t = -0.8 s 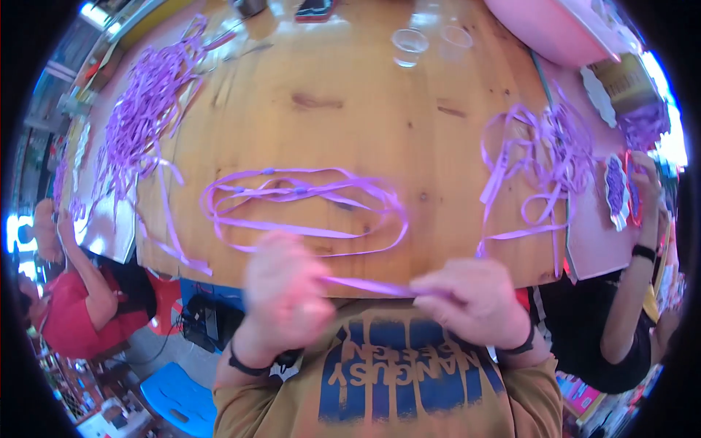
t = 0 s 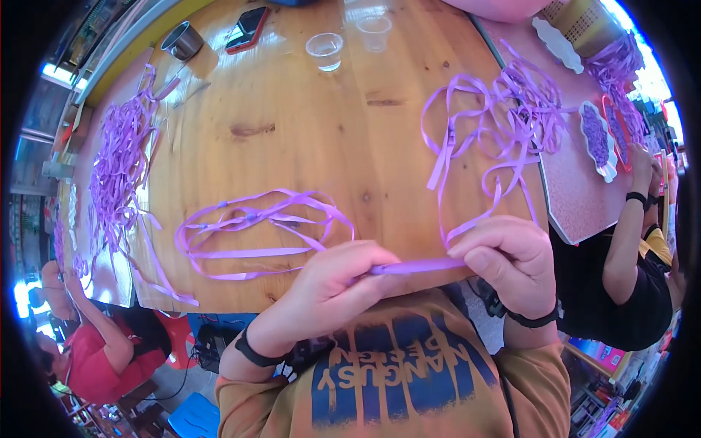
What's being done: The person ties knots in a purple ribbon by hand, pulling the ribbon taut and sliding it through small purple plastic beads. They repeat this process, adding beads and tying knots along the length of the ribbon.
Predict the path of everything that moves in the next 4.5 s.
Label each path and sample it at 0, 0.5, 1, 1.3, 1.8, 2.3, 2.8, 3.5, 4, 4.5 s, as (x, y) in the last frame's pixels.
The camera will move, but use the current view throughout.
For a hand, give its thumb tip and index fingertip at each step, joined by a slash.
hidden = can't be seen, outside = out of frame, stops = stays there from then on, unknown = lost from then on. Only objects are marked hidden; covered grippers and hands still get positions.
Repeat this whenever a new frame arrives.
purple ribbon with small beads: (422, 266) (357, 294) (347, 314) (329, 301) (260, 280) (287, 288) (336, 254) (345, 245) (347, 242) (350, 242)
left hand: (397, 297)/(403, 266) (367, 298)/(350, 291) (352, 323)/(342, 311) (262, 321)/(252, 315) (128, 310)/(132, 309) (132, 307)/(127, 297) (194, 290)/(198, 266) (349, 295)/(349, 283) (353, 293)/(354, 281) (361, 293)/(358, 283)
right hand: (464, 253)/(453, 254) (381, 285)/(359, 276) (357, 315)/(349, 314) (439, 262)/(442, 272) (584, 165)/(572, 171) (597, 158)/(594, 174) (482, 237)/(465, 231) (382, 290)/(378, 299) (378, 287)/(375, 298) (370, 295)/(373, 294)

